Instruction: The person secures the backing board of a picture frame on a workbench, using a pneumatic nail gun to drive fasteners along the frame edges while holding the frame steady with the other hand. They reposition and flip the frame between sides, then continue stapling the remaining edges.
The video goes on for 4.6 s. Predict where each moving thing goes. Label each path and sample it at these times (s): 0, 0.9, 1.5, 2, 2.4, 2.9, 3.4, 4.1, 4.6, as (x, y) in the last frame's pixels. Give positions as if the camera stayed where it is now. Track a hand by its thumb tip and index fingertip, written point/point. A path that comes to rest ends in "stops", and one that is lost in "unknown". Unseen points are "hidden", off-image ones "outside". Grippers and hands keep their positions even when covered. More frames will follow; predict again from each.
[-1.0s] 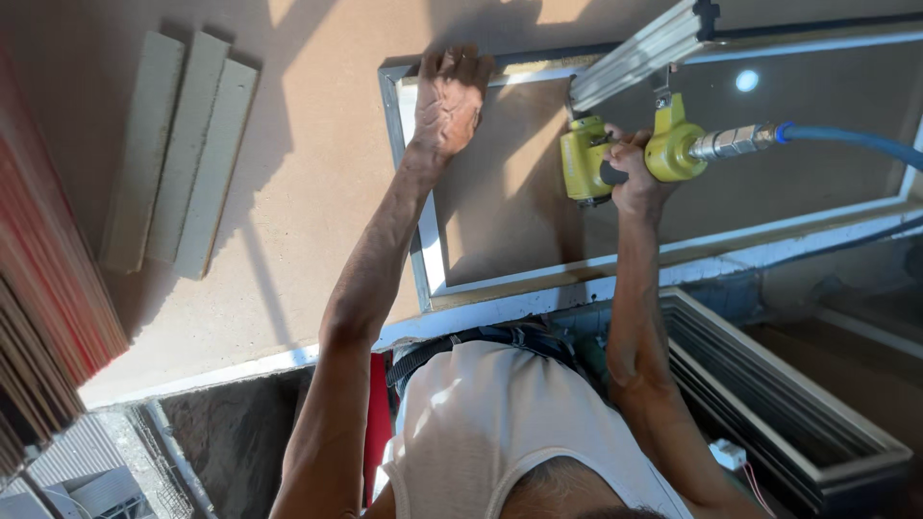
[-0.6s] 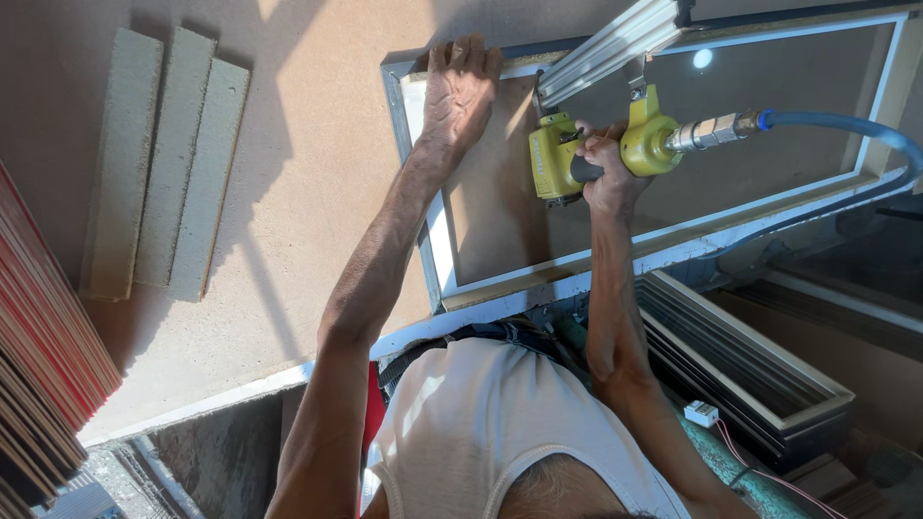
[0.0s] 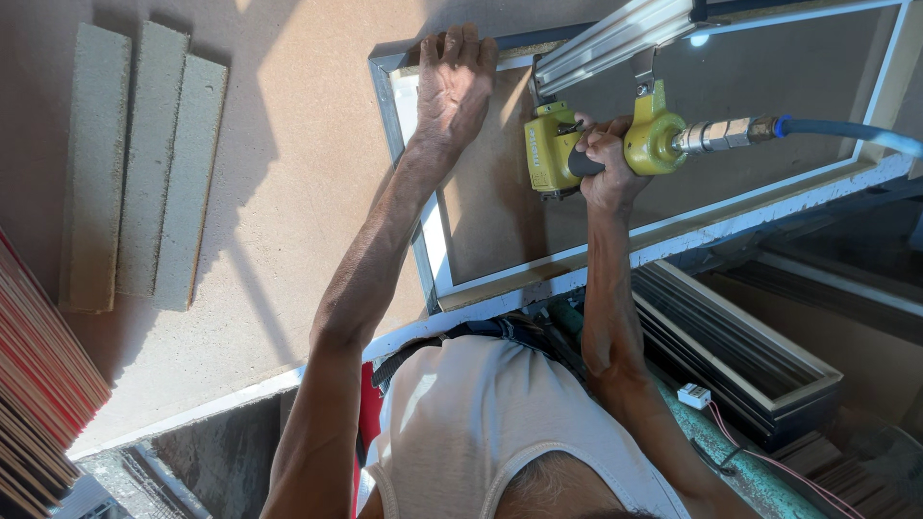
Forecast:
yellow pneumatic nail gun: (597, 130) (537, 131) (543, 143) (606, 128) (594, 112) (565, 116) (555, 114) (543, 94) (480, 51)
flat fibreboard strip: (190, 183) (190, 183) (190, 183) (174, 165) (207, 178) (291, 230) (390, 162) (395, 181) (394, 176)
left hand: (470, 71)/(475, 41) (424, 68)/(434, 51) (419, 68)/(433, 46) (203, 157)/(164, 152) (206, 163)/(176, 157) (262, 198)/(248, 188) (382, 162)/(351, 155) (392, 180)/(373, 157) (393, 180)/(375, 157)
right hand: (597, 143)/(611, 134) (535, 149)/(547, 138) (546, 163)/(556, 153) (611, 139)/(626, 117) (596, 128)/(610, 112) (568, 136)/(572, 122) (562, 130)/(568, 120) (559, 113)/(565, 102) (503, 76)/(516, 67)

